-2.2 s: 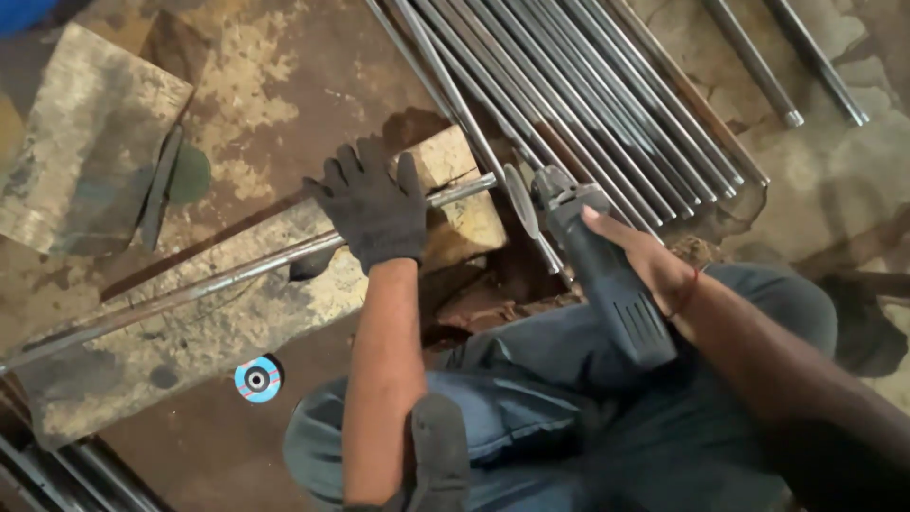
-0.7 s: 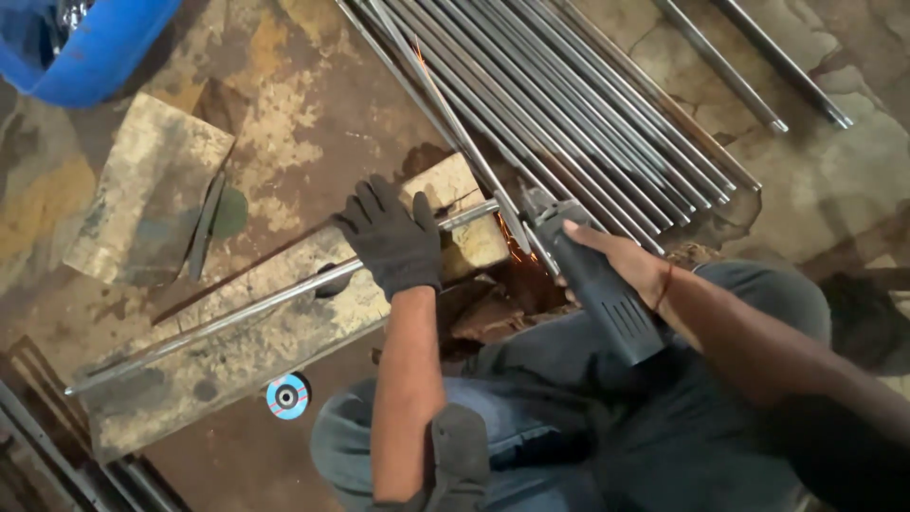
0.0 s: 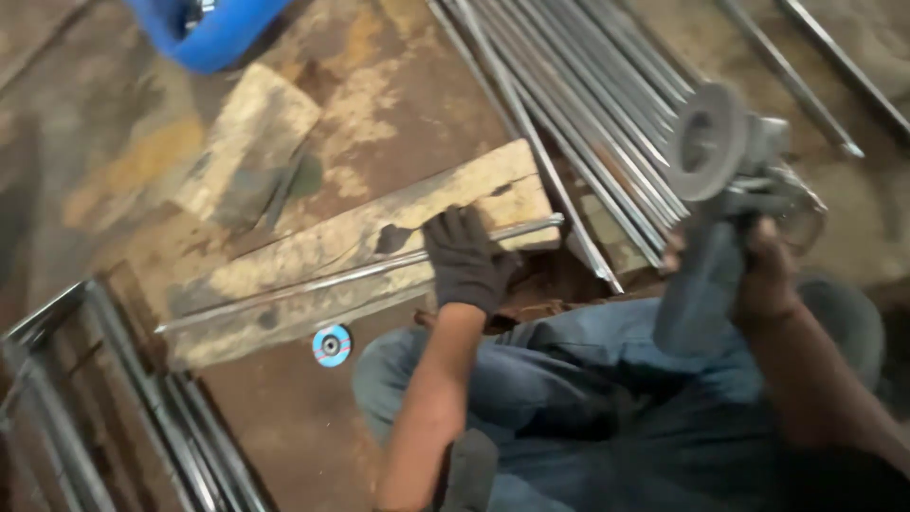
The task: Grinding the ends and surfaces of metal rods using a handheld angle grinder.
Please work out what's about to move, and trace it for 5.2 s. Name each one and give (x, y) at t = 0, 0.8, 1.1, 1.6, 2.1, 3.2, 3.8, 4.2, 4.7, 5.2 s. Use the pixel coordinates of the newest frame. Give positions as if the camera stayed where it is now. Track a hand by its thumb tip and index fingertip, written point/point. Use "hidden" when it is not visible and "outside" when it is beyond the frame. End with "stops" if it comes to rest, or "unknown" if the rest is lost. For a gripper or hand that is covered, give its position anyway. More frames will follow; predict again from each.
angle grinder: (718, 220) (721, 313) (724, 220) (722, 222) (726, 220) (635, 210) (644, 217) (640, 213) (634, 230) (640, 241)
steel rod: (363, 273) (418, 265) (369, 277) (365, 274) (356, 270) (345, 261) stops
left hand: (515, 254)/(468, 208) (506, 240)/(504, 228) (492, 259)/(486, 250) (489, 258)/(481, 249) (499, 246)/(476, 232) (507, 224)/(453, 190) (509, 235)/(460, 199) (529, 251)/(470, 201) (522, 241)/(467, 193) (517, 229)/(468, 184)
right hand: (767, 228)/(689, 221) (759, 205)/(704, 203) (778, 216)/(711, 210) (771, 217)/(699, 206) (750, 222)/(699, 205) (623, 246)/(674, 211) (632, 260)/(680, 219) (630, 252)/(678, 212) (633, 268)/(673, 228) (638, 288)/(681, 241)

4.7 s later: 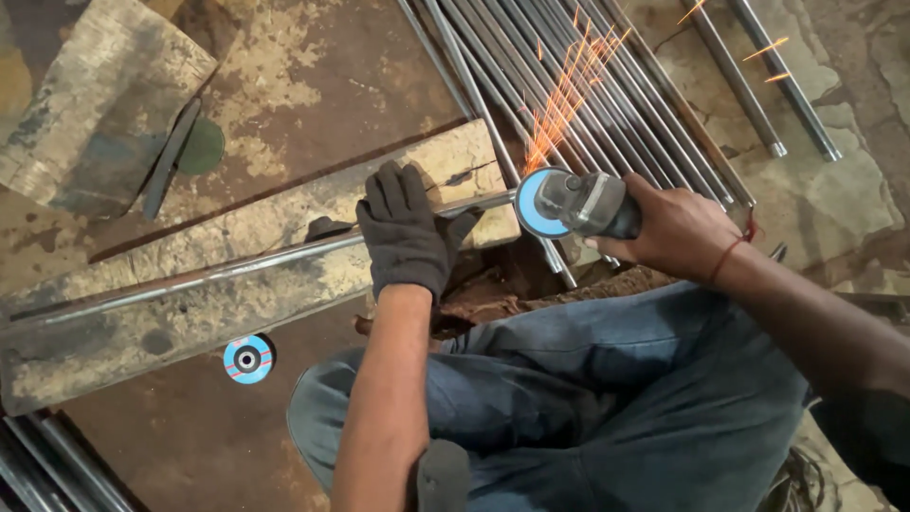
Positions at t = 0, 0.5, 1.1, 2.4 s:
angle grinder: (594, 206) (602, 218) (713, 196) (751, 193)
steel rod: (262, 262) (258, 257) (266, 264) (502, 73)
left hand: (473, 219)/(407, 164) (465, 205)/(407, 153) (418, 195)/(419, 175) (563, 213)/(557, 178)
right hand: (595, 247)/(632, 204) (602, 269)/(640, 218) (764, 184)/(678, 174) (823, 193)/(719, 171)

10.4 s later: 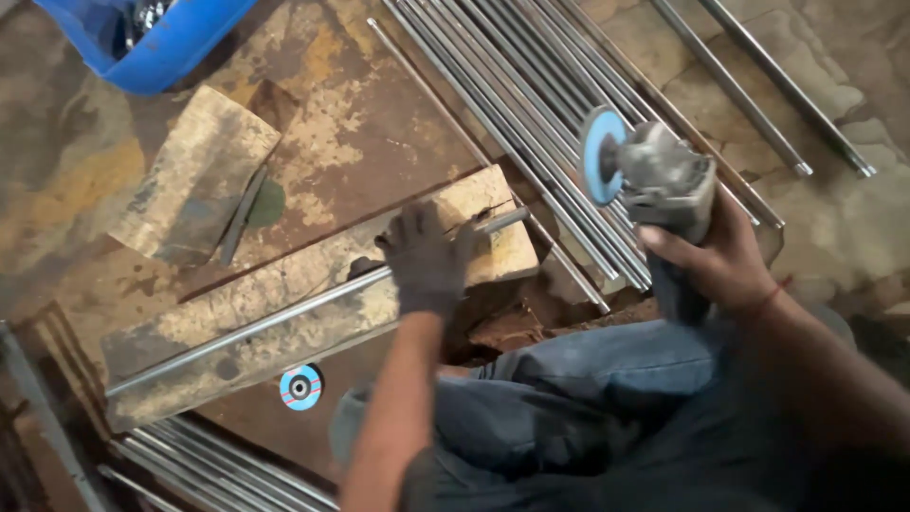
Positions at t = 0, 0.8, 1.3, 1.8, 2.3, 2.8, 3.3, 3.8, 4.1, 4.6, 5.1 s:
angle grinder: (665, 202) (598, 223) (588, 236) (634, 208) (617, 229) (594, 244) (581, 235) (572, 244) (609, 230) (619, 232) (595, 251)
steel rod: (321, 300) (315, 292) (320, 280) (320, 305) (329, 325) (323, 309) (320, 281) (317, 279) (318, 286) (330, 325) (329, 319)
left hand: (470, 236)/(427, 205) (476, 217)/(436, 187) (458, 188)/(427, 164) (491, 246)/(443, 208) (514, 304)/(466, 249) (490, 255)/(452, 210) (458, 207)/(444, 193) (447, 189)/(434, 199) (461, 208)/(429, 184) (517, 305)/(466, 249) (499, 276)/(459, 227)
right hand: (650, 236)/(661, 180) (599, 261)/(634, 219) (593, 270)/(617, 224) (628, 249)/(668, 204) (621, 273)/(654, 231) (598, 282)/(629, 235) (591, 271)/(614, 223) (586, 279)/(603, 221) (614, 269)/(644, 221) (626, 274)/(662, 234) (602, 289)/(626, 239)

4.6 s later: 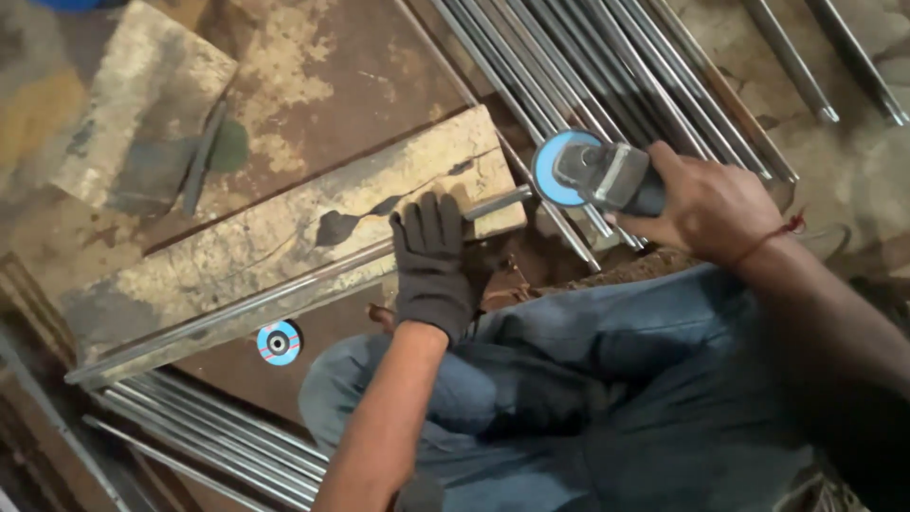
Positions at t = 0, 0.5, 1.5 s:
angle grinder: (616, 178) (588, 199) (571, 194)
steel rod: (301, 283) (301, 276) (286, 238)
left hand: (503, 257)/(447, 197) (484, 226)/(440, 172) (443, 137)/(426, 155)
right hand: (620, 225)/(662, 179) (594, 241)/(623, 185) (583, 230)/(598, 165)

